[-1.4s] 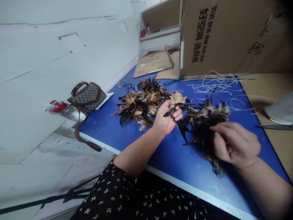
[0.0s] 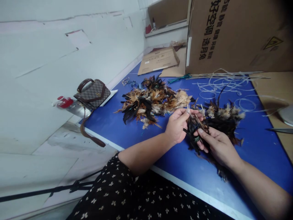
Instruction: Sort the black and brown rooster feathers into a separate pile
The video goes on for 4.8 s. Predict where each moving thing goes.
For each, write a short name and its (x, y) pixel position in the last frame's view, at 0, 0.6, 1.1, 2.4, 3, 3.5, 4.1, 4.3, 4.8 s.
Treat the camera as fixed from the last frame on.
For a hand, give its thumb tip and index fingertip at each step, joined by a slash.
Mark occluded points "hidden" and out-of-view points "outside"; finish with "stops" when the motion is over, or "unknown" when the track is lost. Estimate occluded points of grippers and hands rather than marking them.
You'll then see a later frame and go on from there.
small bunch of black and brown feathers: (192, 126) (192, 126) (189, 129) (187, 128) (189, 140) (193, 131) (180, 121) (174, 133) (171, 126)
left hand: (193, 109)/(190, 113) (194, 109)/(194, 112) (190, 110)/(190, 113) (197, 109)/(197, 114) (211, 125)/(203, 131) (200, 112)/(202, 114) (185, 101)/(185, 104) (190, 117)/(189, 121) (190, 124)/(190, 129)
right hand: (198, 129)/(196, 136) (198, 127)/(195, 134) (205, 125)/(199, 131) (198, 131)/(196, 131) (207, 128)/(202, 118) (192, 134)/(194, 143) (206, 126)/(202, 124) stops

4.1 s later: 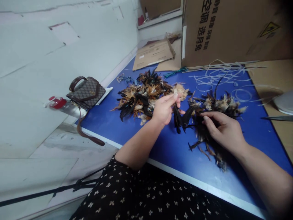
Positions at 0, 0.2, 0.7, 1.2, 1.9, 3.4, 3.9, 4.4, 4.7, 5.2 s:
small bunch of black and brown feathers: (177, 115) (172, 127) (169, 120) (171, 119) (184, 119) (193, 133) (186, 138) (190, 128) (177, 107) (186, 116)
left hand: (182, 94)/(182, 97) (188, 110)/(186, 114) (188, 117)/(188, 122) (190, 119)/(190, 121) (208, 126)/(208, 126) (209, 118)/(206, 122) (210, 121)/(206, 126) (190, 100)/(193, 109) (162, 91)/(168, 91) (181, 98)/(184, 99)
right hand: (203, 118)/(200, 116) (201, 120)/(197, 118) (203, 119)/(199, 117) (203, 119)/(198, 117) (224, 108)/(218, 111) (210, 118)/(204, 109) (206, 119)/(202, 112) (213, 111)/(207, 104) (213, 110)/(205, 107) (205, 114)/(199, 112)

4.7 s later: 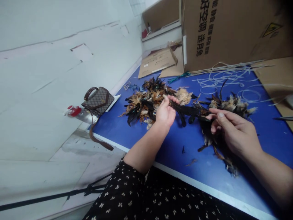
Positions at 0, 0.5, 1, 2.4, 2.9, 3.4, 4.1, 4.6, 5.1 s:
small bunch of black and brown feathers: (181, 111) (190, 119) (194, 122) (192, 125) (192, 125) (193, 125) (191, 125) (191, 123) (194, 129)
left hand: (166, 96)/(171, 96) (184, 102)/(187, 103) (193, 104)/(194, 106) (197, 106)/(195, 110) (197, 106)/(195, 109) (197, 106)/(196, 109) (198, 106)/(194, 109) (192, 101)/(191, 106) (201, 107)/(203, 111)
right hand: (217, 112)/(209, 110) (209, 117)/(204, 115) (202, 124)/(201, 122) (204, 125)/(203, 122) (206, 125)/(204, 122) (204, 126)/(203, 124) (203, 123)/(205, 133) (207, 118)/(205, 126) (198, 129)/(206, 139)

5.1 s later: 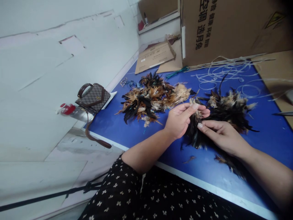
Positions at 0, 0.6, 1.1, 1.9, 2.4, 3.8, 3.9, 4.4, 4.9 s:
small bunch of black and brown feathers: (193, 126) (192, 127) (191, 128) (190, 137) (188, 137) (188, 137) (188, 137) (187, 136) (187, 140)
left hand: (201, 103)/(202, 107) (202, 104)/(199, 109) (206, 109)/(201, 115) (214, 116)/(204, 123) (214, 118)/(203, 122) (216, 122)/(205, 124) (214, 120)/(204, 123) (212, 115)/(204, 121) (216, 120)/(207, 125)
right hand: (197, 127)/(204, 136) (197, 125)/(200, 128) (211, 116)/(208, 116) (214, 118)/(207, 109) (211, 118)/(205, 114) (210, 118)/(211, 117) (210, 117)/(209, 114) (210, 119)/(203, 108) (210, 119)/(205, 116)

